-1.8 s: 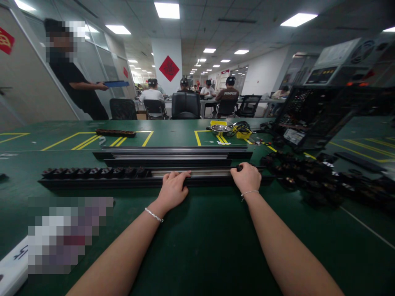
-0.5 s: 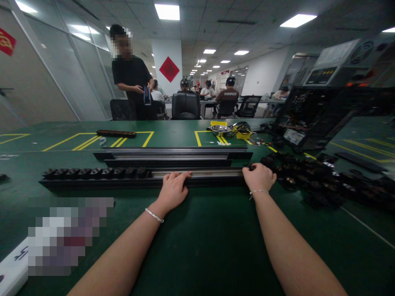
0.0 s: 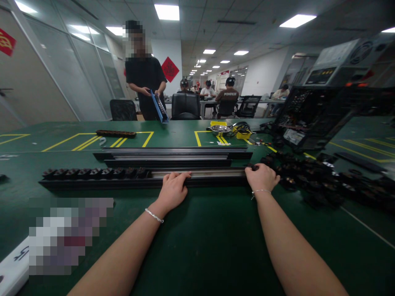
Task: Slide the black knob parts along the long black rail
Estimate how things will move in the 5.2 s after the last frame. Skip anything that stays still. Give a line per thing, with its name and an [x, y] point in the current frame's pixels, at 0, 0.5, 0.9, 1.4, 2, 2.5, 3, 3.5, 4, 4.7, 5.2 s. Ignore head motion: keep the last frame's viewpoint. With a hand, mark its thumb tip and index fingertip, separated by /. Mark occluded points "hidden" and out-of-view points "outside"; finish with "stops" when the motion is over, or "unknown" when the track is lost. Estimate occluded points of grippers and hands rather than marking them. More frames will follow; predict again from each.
black knob part: [255, 168] [257, 168] [258, 168] [260, 168] [261, 168] [263, 168] [268, 168] [273, 168] [278, 168] [287, 173] hidden
right hand: [250, 169]/[253, 167] [252, 169]/[255, 167] [253, 169]/[256, 167] [255, 169]/[258, 167] [256, 169]/[259, 166] [257, 169]/[261, 166] [260, 169]/[266, 166] [266, 169]/[271, 165] [270, 170]/[275, 165] [281, 175]/[287, 169] [278, 180]/[278, 174]

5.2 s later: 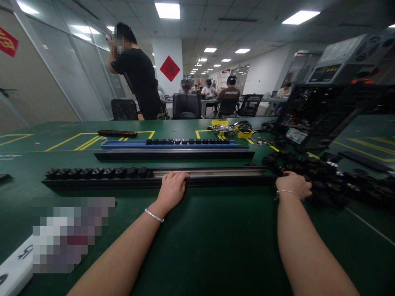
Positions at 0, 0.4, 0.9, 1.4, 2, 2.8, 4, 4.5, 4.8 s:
black knob part: [143, 171] [143, 171] [145, 171] [147, 170] [150, 171] [162, 171] [167, 171] [169, 171] [171, 172]
left hand: [184, 182]/[189, 177] [184, 181]/[189, 177] [163, 172]/[156, 166] [162, 173]/[157, 169] [162, 173]/[157, 170] [167, 173]/[165, 170] [169, 175]/[161, 169] [171, 174]/[165, 171] [174, 174]/[167, 172]
right hand: [281, 180]/[281, 174] [275, 168]/[271, 161] [258, 169]/[253, 166] stops

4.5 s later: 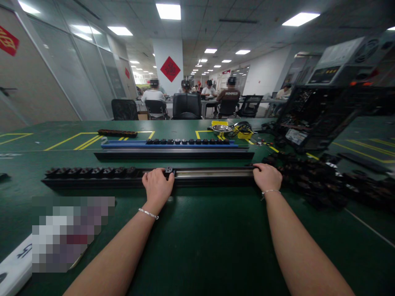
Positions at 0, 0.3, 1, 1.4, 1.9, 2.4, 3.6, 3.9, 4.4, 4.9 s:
black knob part: [169, 171] [171, 172] [177, 171] [178, 171] [185, 171] [186, 170] [192, 170] [194, 170] [198, 170] [202, 170]
left hand: [170, 174]/[164, 171] [173, 174]/[167, 172] [174, 174]/[172, 176] [174, 174]/[173, 176] [178, 177]/[181, 175] [179, 177]/[182, 174] [183, 179]/[187, 174] [183, 179]/[189, 174] [184, 179]/[189, 176] [184, 178]/[187, 176]
right hand: [258, 170]/[253, 166] [257, 169]/[253, 166] [257, 169]/[252, 166] [257, 169]/[252, 166] [257, 169]/[253, 166] [256, 168]/[252, 166] [190, 172]/[193, 167] [192, 172]/[194, 170] [196, 171]/[197, 169] [200, 172]/[201, 170]

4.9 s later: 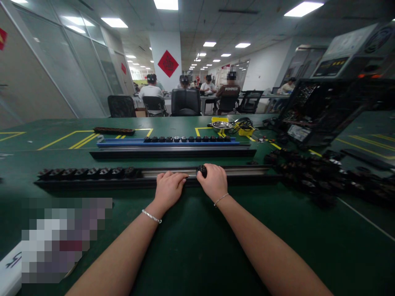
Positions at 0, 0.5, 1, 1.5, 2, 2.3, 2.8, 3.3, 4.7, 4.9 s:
black knob part: [203, 170] [206, 170] [211, 169] [214, 170] [217, 170] [221, 169] [224, 169] [224, 168] [239, 168] [240, 168]
right hand: [201, 172]/[202, 170] [204, 171]/[205, 171] [208, 171]/[210, 171] [211, 171]/[214, 172] [213, 170]/[217, 171] [217, 170]/[221, 171] [219, 169]/[225, 169] [221, 169]/[225, 169] [235, 168]/[239, 167] [236, 168]/[241, 167]

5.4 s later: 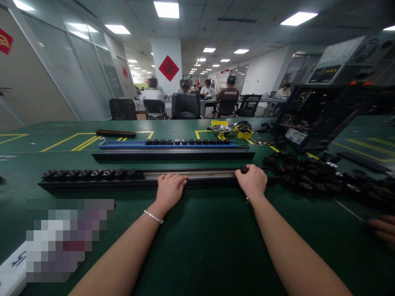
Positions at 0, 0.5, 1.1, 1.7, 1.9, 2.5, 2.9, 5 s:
black knob part: [244, 169] [250, 169] [256, 168] [260, 169] [262, 169] [267, 169] [271, 170] [288, 172]
right hand: [240, 171]/[245, 169] [245, 170]/[250, 169] [251, 170]/[255, 169] [254, 169]/[259, 169] [256, 170]/[261, 169] [261, 170]/[264, 169] [263, 170]/[267, 169] [278, 172]/[283, 171]

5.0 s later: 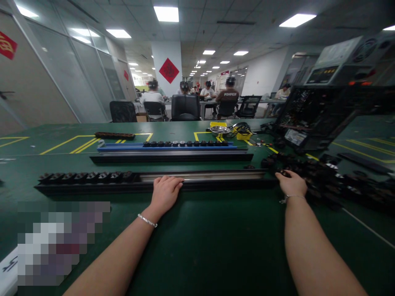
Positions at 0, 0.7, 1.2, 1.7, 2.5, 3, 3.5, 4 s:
black knob part: [128, 176] hidden hidden [134, 174] [142, 175] [143, 175] [149, 175] [152, 175]
left hand: [181, 183]/[184, 181] [144, 175]/[139, 168] [138, 177]/[133, 168] [137, 177]/[132, 170] [145, 177]/[140, 170] [147, 177]/[141, 172] [153, 176]/[146, 172] [157, 176]/[148, 172]
right hand: [276, 174]/[281, 173] [282, 176]/[281, 168] [230, 174]/[224, 171] stops

